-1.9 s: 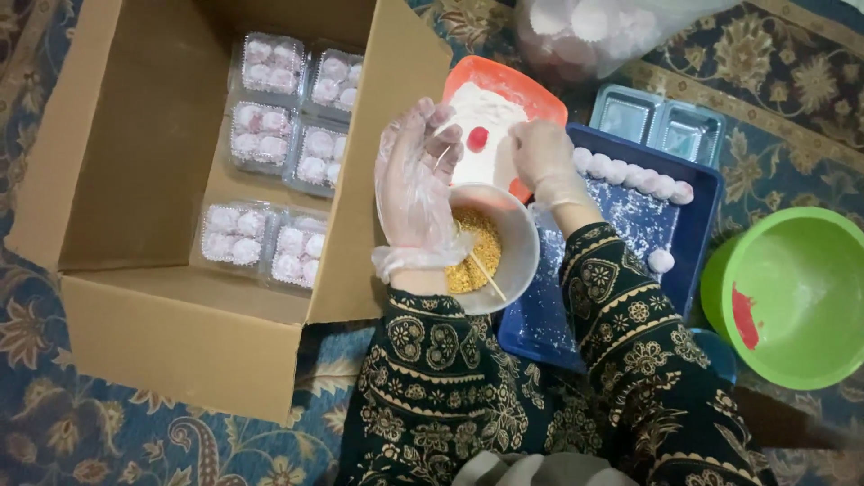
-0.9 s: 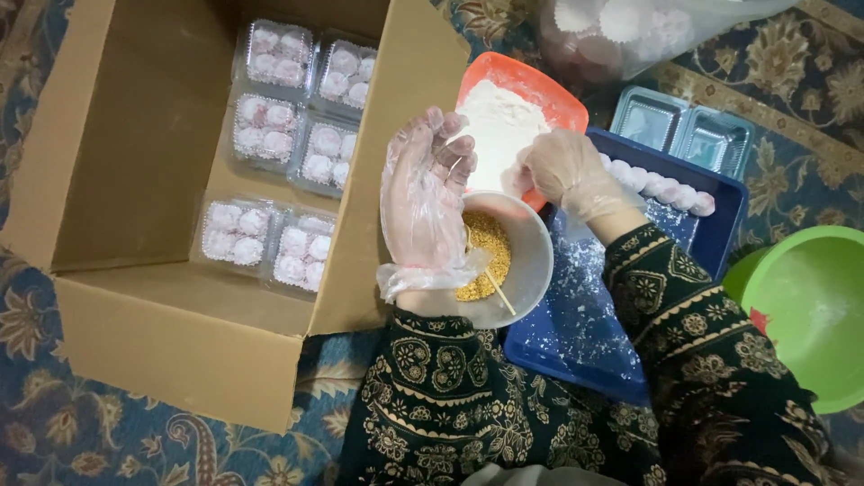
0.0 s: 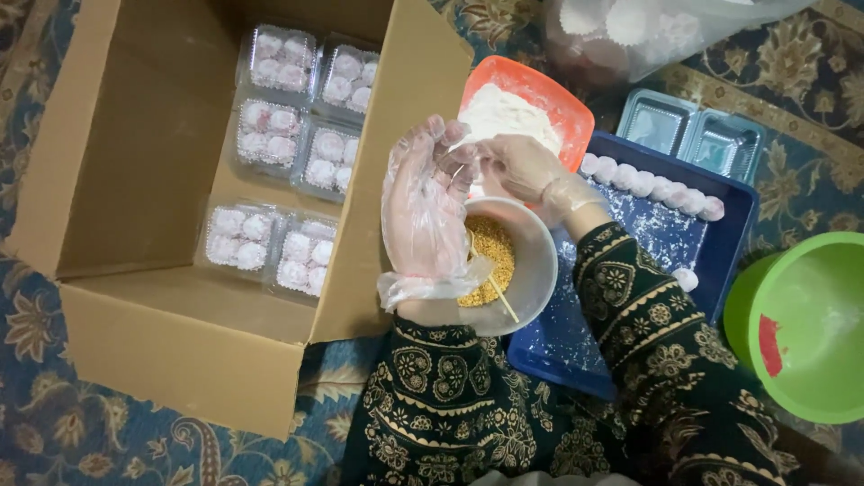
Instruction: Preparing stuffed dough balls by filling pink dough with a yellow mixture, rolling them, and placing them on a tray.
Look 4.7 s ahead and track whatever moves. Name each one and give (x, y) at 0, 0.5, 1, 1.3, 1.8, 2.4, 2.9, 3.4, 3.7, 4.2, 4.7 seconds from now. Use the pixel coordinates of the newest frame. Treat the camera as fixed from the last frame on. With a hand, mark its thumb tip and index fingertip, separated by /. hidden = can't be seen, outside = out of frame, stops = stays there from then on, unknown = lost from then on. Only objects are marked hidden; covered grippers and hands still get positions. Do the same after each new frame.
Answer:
pink dough ball: hidden hidden (517, 169) (636, 263) (664, 275) stops
ragged lump of pink dough: (769, 344) (769, 344) (769, 344) (769, 344) (769, 344) (769, 344) (766, 341) (763, 338) (769, 332) (770, 330) (807, 366)
left hand: (418, 146)/(434, 127) (422, 142)/(438, 124) (425, 145)/(438, 128) (430, 144)/(445, 129) (435, 143)/(449, 131) (431, 141)/(446, 128) (653, 201)/(649, 196) (743, 385)/(733, 375) (786, 390)/(782, 379) (786, 394)/(776, 371) (783, 402)/(771, 375)
right hand: (490, 163)/(473, 163) (523, 186)/(514, 191) (503, 180)/(511, 147) (624, 259)/(652, 250) (658, 279)/(678, 263) (524, 171)/(526, 166) (794, 306)/(796, 290) (785, 351)/(796, 331) (756, 344)/(761, 320) (761, 338)/(753, 336) outside

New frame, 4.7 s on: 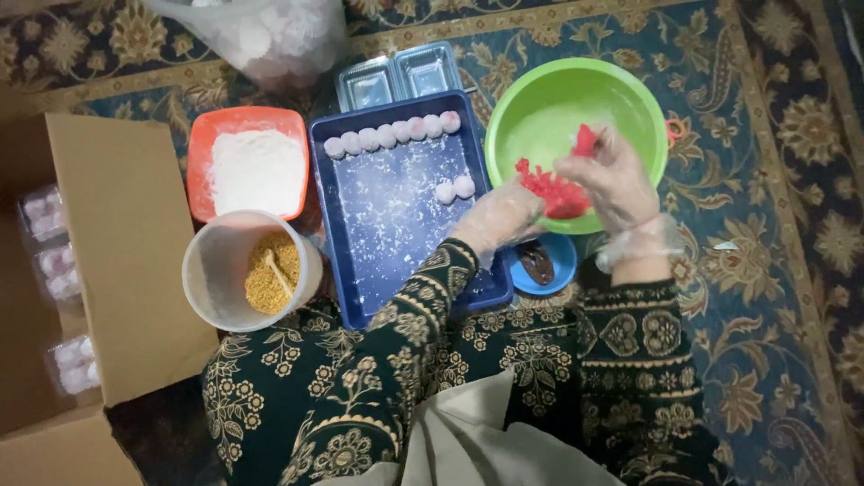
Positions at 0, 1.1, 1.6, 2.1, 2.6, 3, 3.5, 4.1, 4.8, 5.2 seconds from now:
pink dough ball: (585, 140) (430, 257) (412, 237) (414, 239) (411, 235) (408, 234) (415, 235) (417, 234) (412, 223) (416, 224)
ragged lump of pink dough: (556, 193) (532, 194) stops
left hand: (553, 231)/(537, 217) (444, 249)/(448, 245) (420, 225)/(430, 223) (416, 223)/(426, 226) (430, 234)/(431, 236) (427, 238)/(436, 208) (438, 248)/(442, 209) (419, 222)/(432, 217) (428, 224)/(432, 219) (424, 229)/(422, 216)
right hand: (552, 167)/(578, 144) (426, 263)/(424, 256) (411, 249)/(409, 234) (400, 264)/(409, 220) (404, 253)/(407, 221) (411, 233)/(419, 211) (418, 229)/(419, 216) (402, 244)/(410, 219) (418, 235)/(417, 226) (419, 221)/(427, 199)

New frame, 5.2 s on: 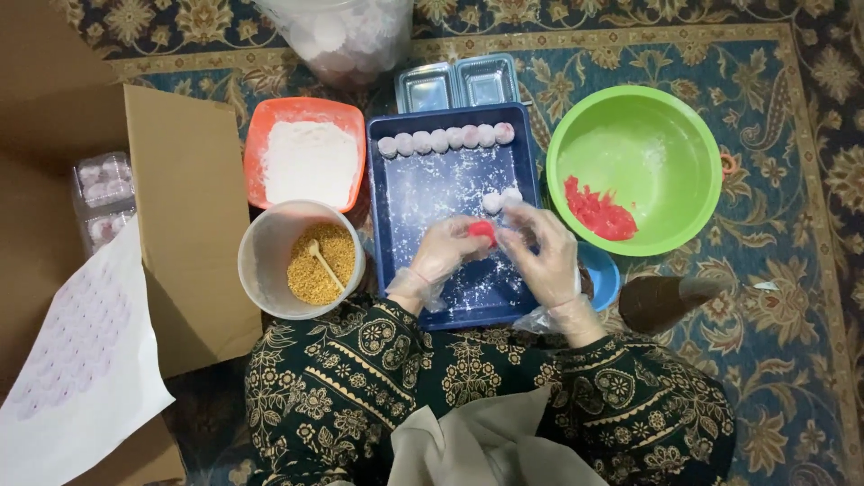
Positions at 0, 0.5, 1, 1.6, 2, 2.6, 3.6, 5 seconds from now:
pink dough ball: (482, 232) (482, 222) (469, 216) (471, 218) (470, 219) (467, 220) (469, 221) (485, 225)
green plastic bowl: (633, 170) (633, 170) (633, 170) (644, 168) (636, 166) (628, 171) (630, 168) (623, 155)
ragged lump of pink dough: (599, 212) (599, 212) (575, 202) (582, 198) (576, 202) (584, 213) (581, 212) (587, 195)
left hand: (491, 237)/(487, 225) (488, 225)/(483, 213) (465, 205)/(466, 208) (466, 205)/(467, 210) (466, 204)/(468, 210) (454, 201)/(465, 208) (454, 199)/(472, 209) (478, 211)/(483, 215)
right hand: (497, 230)/(505, 209) (544, 195)/(545, 185) (557, 197)/(568, 193) (578, 182)/(582, 179) (569, 181)/(574, 180) (563, 197)/(572, 202) (563, 169)/(570, 166) (474, 239)/(505, 201)

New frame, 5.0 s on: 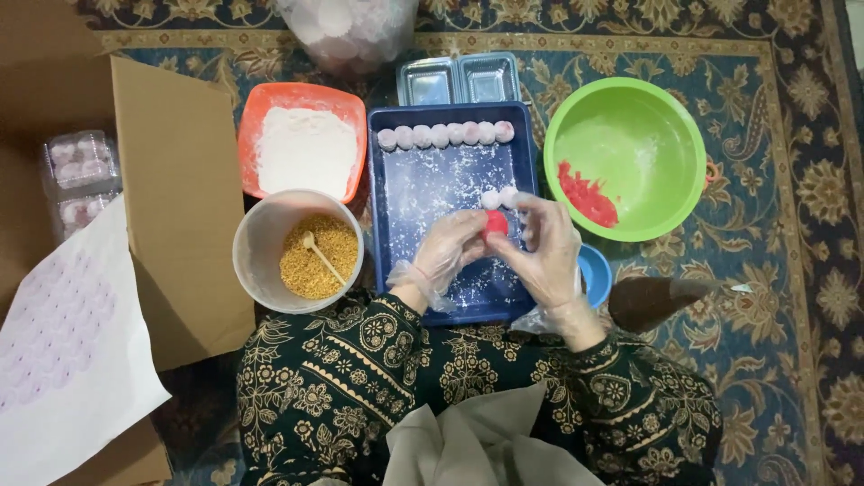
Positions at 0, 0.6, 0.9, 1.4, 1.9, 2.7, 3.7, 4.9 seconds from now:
pink dough ball: (495, 223) (495, 222) (500, 223) (493, 224) (510, 230) (501, 223) (457, 221) (212, 268)
small wooden spoon: (321, 258) (321, 258) (321, 258) (321, 258) (321, 258) (321, 258) (321, 258) (287, 284)
left hand: (488, 209)/(491, 213) (506, 213)/(510, 214) (507, 225)/(503, 218) (502, 230)/(492, 215) (507, 232)/(510, 223) (497, 214)/(499, 214) (439, 206)/(450, 200) (212, 272)/(205, 260)
right hand: (485, 236)/(517, 199) (502, 229)/(512, 206) (499, 229)/(508, 216) (523, 211)/(508, 207) (534, 211)/(525, 215) (537, 207)/(516, 200) (492, 196)/(481, 209) (287, 285)/(290, 282)

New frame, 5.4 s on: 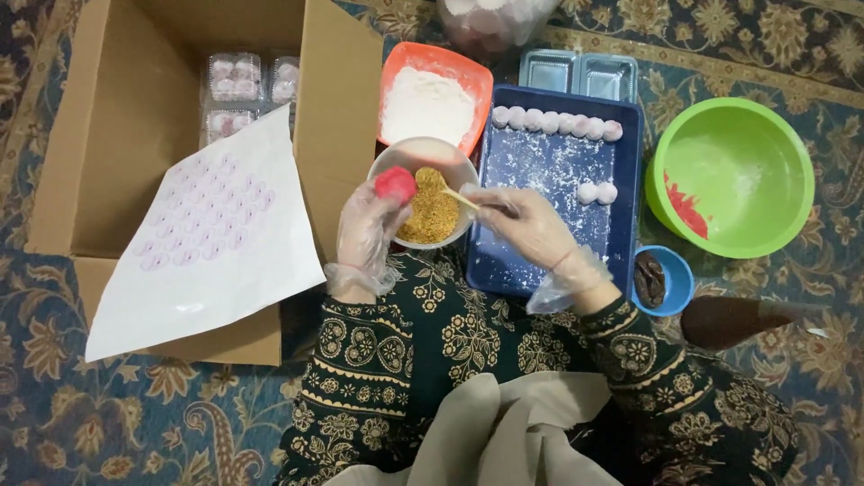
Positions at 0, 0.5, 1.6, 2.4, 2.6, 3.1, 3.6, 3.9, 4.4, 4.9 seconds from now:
pink dough ball: (394, 185) (412, 186) (428, 195) (435, 187) (430, 187) (424, 195) (422, 194) (421, 192) (424, 189) (427, 188)
small wooden spoon: (456, 196) (453, 175) hidden hidden hidden hidden hidden hidden hidden hidden
left hand: (404, 191)/(389, 175) (416, 200)/(410, 174) (435, 217)/(429, 167) (412, 183)/(434, 198) (410, 177)/(433, 174) (430, 191)/(421, 184) (412, 178)/(416, 185) (416, 183)/(416, 183) (404, 173)/(409, 170) (425, 184)/(422, 179)
right hand: (477, 212)/(463, 195) (480, 206)/(468, 191) (416, 219)/(423, 183) (419, 211)/(421, 151) (425, 180)/(424, 150) (421, 192)/(421, 184) (424, 185)/(417, 173) (417, 188)/(419, 175) (435, 179)/(430, 172) (424, 188)/(426, 169)

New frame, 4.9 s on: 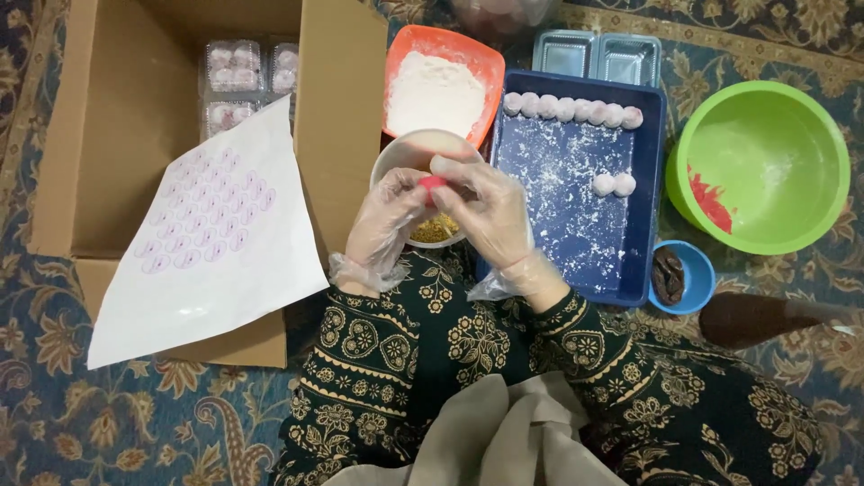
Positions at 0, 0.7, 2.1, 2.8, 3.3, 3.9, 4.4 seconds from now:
pink dough ball: (432, 189) (447, 192) (424, 100) (433, 125) (432, 97) hidden hidden
left hand: (429, 185)/(427, 179) (466, 201)/(442, 156) (365, 44)/(363, 40) (371, 47)/(375, 45) (366, 53)/(370, 47) (368, 57)/(370, 51) (375, 63)/(369, 56)
right hand: (429, 189)/(431, 168) (456, 184)/(462, 182) (428, 99)/(427, 97) (448, 118)/(436, 132) (444, 77)/(444, 80) (440, 108)/(438, 111) (426, 121)/(426, 116)

